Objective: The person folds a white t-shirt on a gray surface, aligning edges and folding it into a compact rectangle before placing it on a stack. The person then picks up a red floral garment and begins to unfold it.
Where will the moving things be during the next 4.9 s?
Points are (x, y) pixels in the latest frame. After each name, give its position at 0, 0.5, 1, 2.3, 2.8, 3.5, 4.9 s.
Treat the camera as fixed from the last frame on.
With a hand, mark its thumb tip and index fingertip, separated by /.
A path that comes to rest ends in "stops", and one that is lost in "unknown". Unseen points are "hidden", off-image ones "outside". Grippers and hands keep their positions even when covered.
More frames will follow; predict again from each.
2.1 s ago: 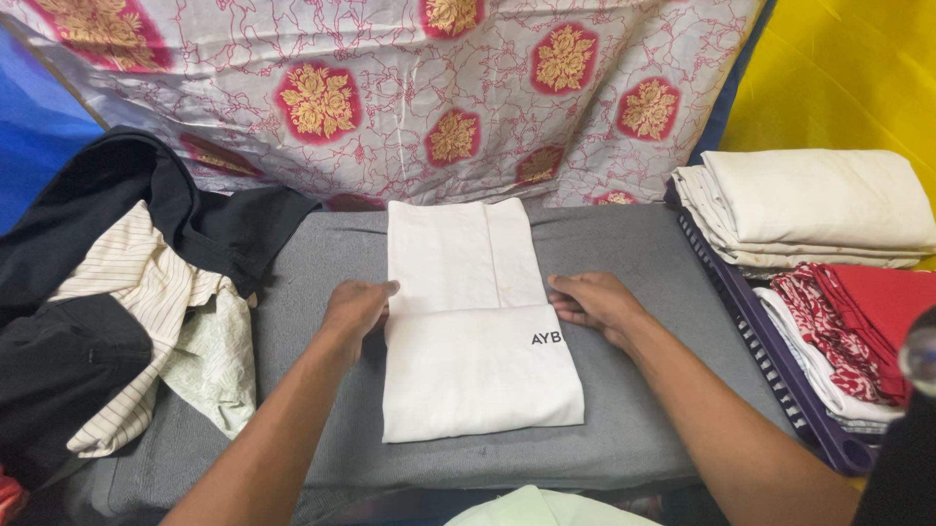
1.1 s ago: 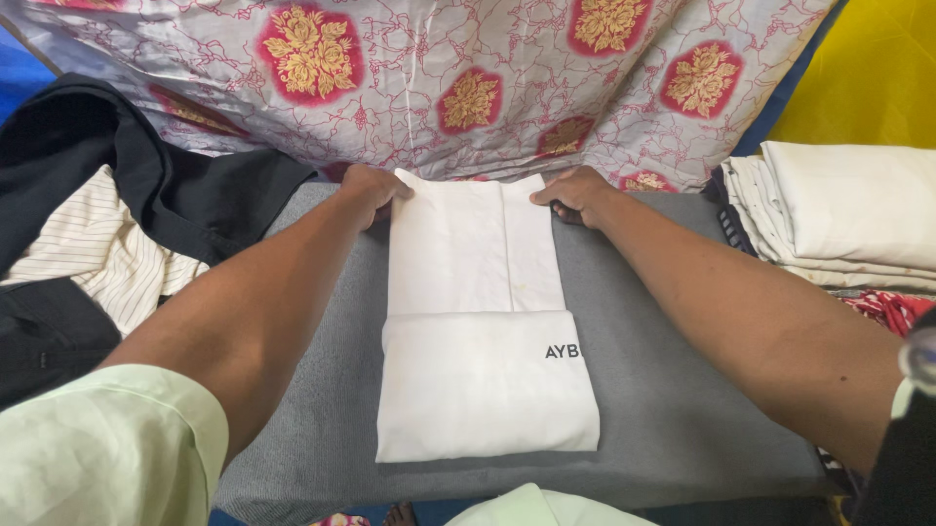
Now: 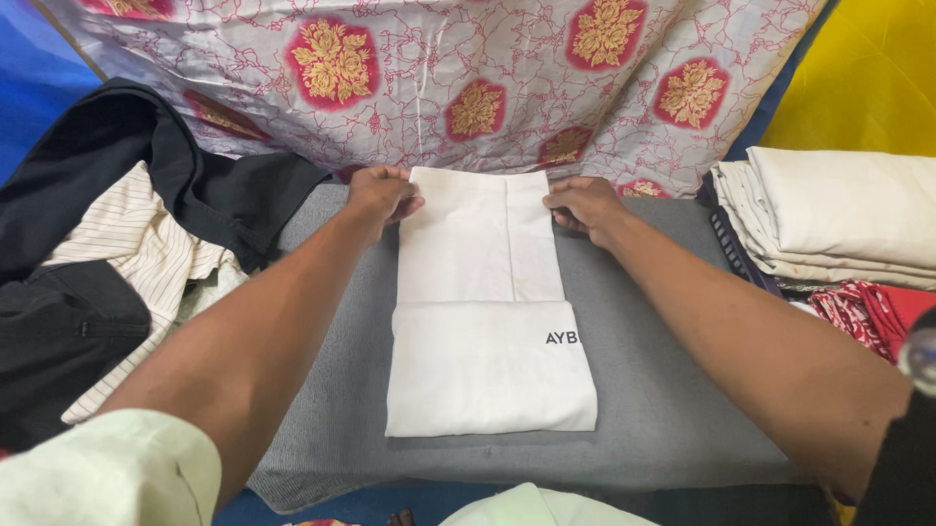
white t-shirt: (487, 302) (484, 312) (483, 325) (486, 329) (486, 356) (492, 369) (488, 380)
left hand: (417, 191)/(410, 183) (418, 182)/(412, 174) (403, 247)/(406, 234) (424, 240)/(419, 219) (394, 303)/(395, 288) (395, 430)/(401, 413) (488, 381)/(437, 313)
right hand: (545, 204)/(547, 197) (537, 190)/(542, 182) (555, 242)/(549, 232) (536, 243)/(537, 228) (561, 310)/(573, 297) (589, 428)/(591, 410) (501, 371)/(543, 317)

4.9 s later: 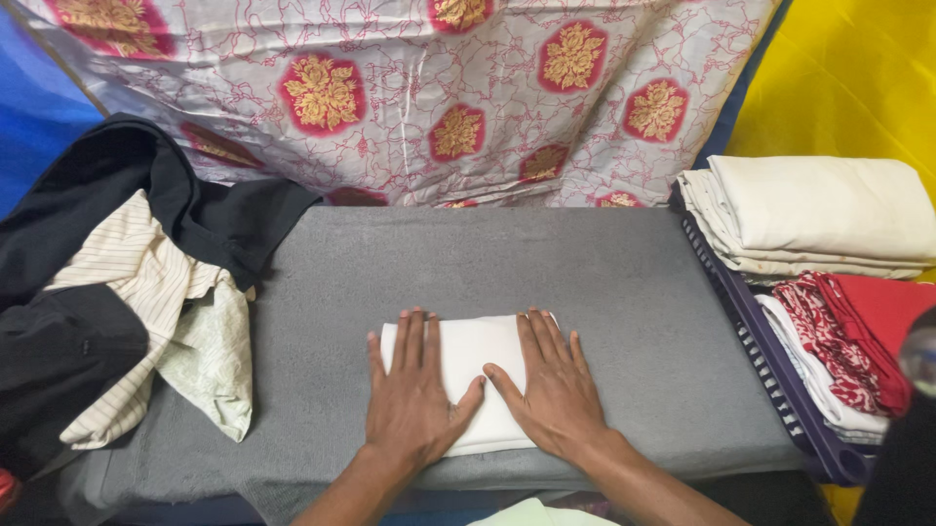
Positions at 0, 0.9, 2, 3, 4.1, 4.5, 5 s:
white t-shirt: (475, 380) (470, 379) (475, 382) (494, 340) (505, 360) (528, 352) (687, 297)
left hand: (476, 380)/(424, 321) (391, 335)/(387, 333) (430, 367)/(405, 327) (429, 309)/(408, 324) (452, 368)/(426, 356) (459, 349)/(461, 351) (599, 315)/(587, 294)
right hand: (487, 370)/(524, 318) (488, 364)/(497, 314) (502, 372)/(519, 317) (562, 307)/(556, 312) (559, 343)/(544, 332) (594, 321)/(569, 323) (769, 263)/(732, 260)

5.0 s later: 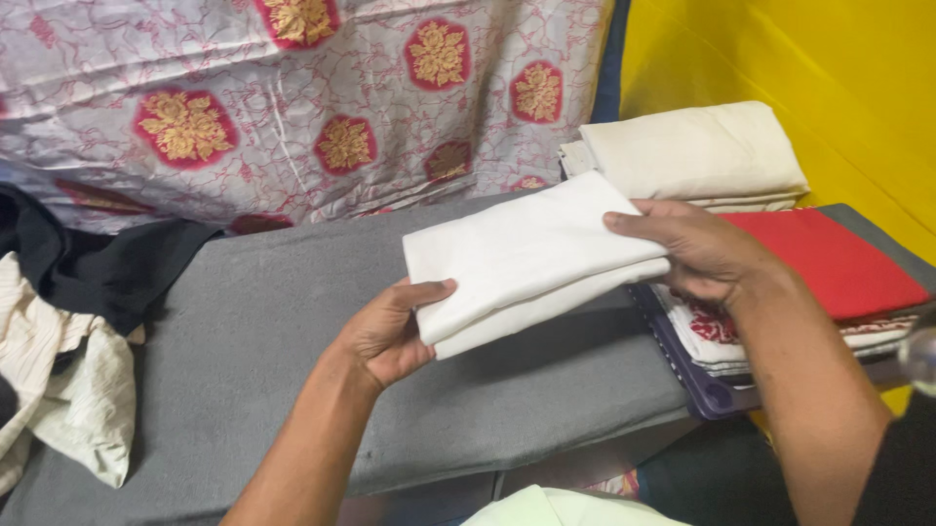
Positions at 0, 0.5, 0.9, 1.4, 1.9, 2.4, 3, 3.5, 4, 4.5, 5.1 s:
white t-shirt: (529, 260) (816, 223) (810, 240) (808, 242) (805, 240) (820, 239) (798, 232) (786, 244) (786, 274) (785, 276) (809, 257)
left hand: (450, 290)/(459, 275) (759, 223)/(757, 210) (778, 245)/(774, 246) (769, 253)/(747, 233) (760, 263)/(733, 250) (757, 220)/(700, 163) (801, 293)/(851, 217) (847, 254)/(820, 217) (802, 273)/(776, 214) (806, 268)/(776, 213) (608, 266)/(608, 235)
right hand: (609, 218)/(590, 222) (919, 198)/(889, 206) (901, 219)/(881, 225) (906, 217)/(896, 225) (905, 220)/(897, 231) (910, 198)/outside (809, 200)/(812, 183) (814, 208)/(805, 196) (799, 233)/(798, 206) (802, 233)/(799, 213) (646, 220)/(647, 199)

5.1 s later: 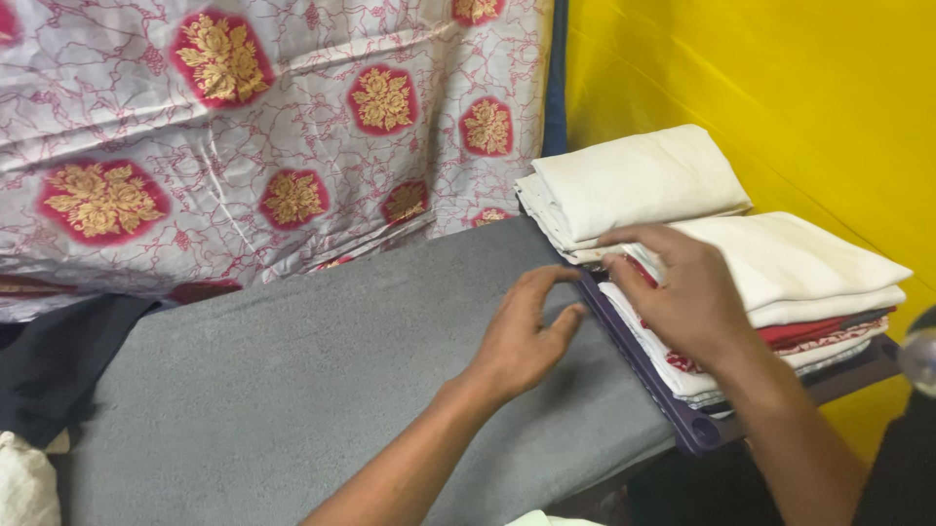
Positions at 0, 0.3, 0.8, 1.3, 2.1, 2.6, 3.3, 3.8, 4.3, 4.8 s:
red floral garment: hidden hidden hidden hidden hidden hidden outside hidden outside (36, 425)
left hand: (578, 311)/(573, 277) (402, 373)/(401, 350) (133, 430)/(133, 414) outside outside outside outside outside (6, 433)/(44, 425) outside/(28, 328)
right hand: (610, 264)/(608, 240) (428, 388)/(420, 363) (222, 469)/(219, 428) outside outside outside outside outside (52, 370)/(26, 405) (191, 288)/(166, 337)

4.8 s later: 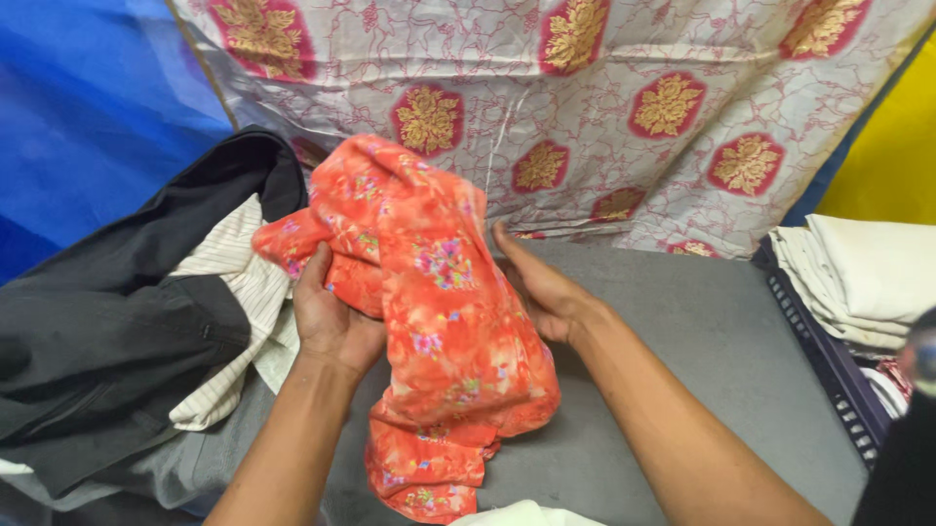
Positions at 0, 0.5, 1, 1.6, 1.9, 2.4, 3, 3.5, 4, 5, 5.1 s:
red floral garment: (439, 307) (522, 313) (466, 320) (465, 349) (462, 311) (440, 330) (415, 336) (440, 350) (438, 309) (442, 337) (444, 339)
left hand: (323, 242)/(367, 215) (424, 227)/(489, 228) (459, 266)/(503, 266) (414, 284)/(460, 288) (400, 280)/(446, 284) (392, 281)/(437, 286) (379, 280)/(424, 287) (412, 281)/(456, 290) (350, 216)/(403, 219) (352, 256)/(394, 264) (377, 271)/(417, 281)
right hand: (494, 228)/(445, 259) (564, 199)/(553, 222) (369, 244)/(380, 276) (531, 290)/(532, 280) (632, 245)/(608, 240) (504, 299)/(542, 276) (545, 266)/(536, 282) (498, 275)/(546, 245) (601, 242)/(586, 236) (550, 311)/(575, 291) (545, 308)/(557, 293)

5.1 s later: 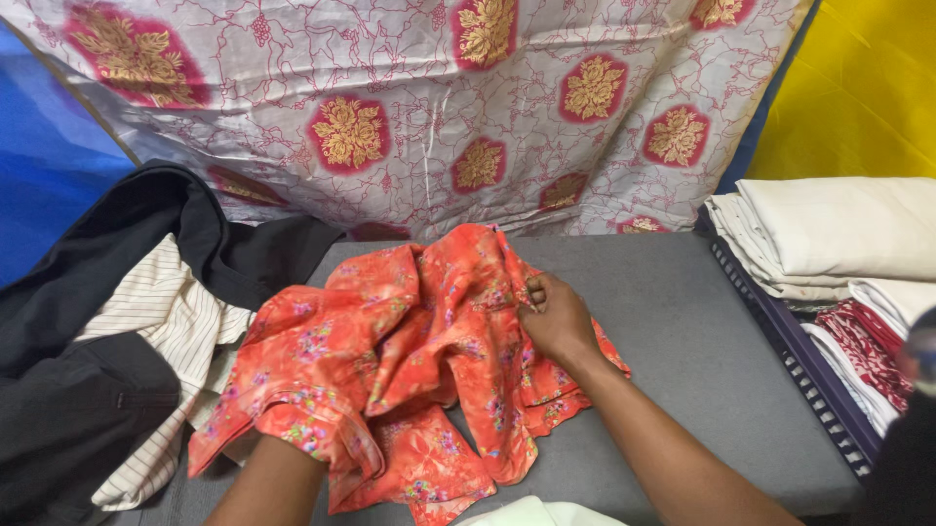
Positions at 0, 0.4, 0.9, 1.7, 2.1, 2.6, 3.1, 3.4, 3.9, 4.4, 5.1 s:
red floral garment: (407, 358) (425, 344) (429, 338) (443, 338) (445, 346) (424, 350) (456, 351) (463, 360) (438, 365) (448, 344) (430, 336)
left hand: (329, 294)/(374, 298) (337, 258)/(387, 259) (303, 278)/(351, 283) (303, 289)/(353, 296) (307, 293)/(356, 302) (295, 339)/(353, 365) (460, 299)/(459, 272) (530, 274)/(528, 234) (493, 269)/(500, 267) (389, 273)/(394, 275) (535, 331)/(534, 324)
right hand: (509, 307)/(519, 290) (570, 231)/(550, 221) (625, 278)/(614, 287) (653, 275)/(621, 274) (646, 331)/(678, 288) (625, 309)/(628, 308) (655, 263)/(617, 255) (643, 318)/(611, 316) (588, 282)/(582, 314) (655, 270)/(632, 259) (671, 259)/(641, 241)

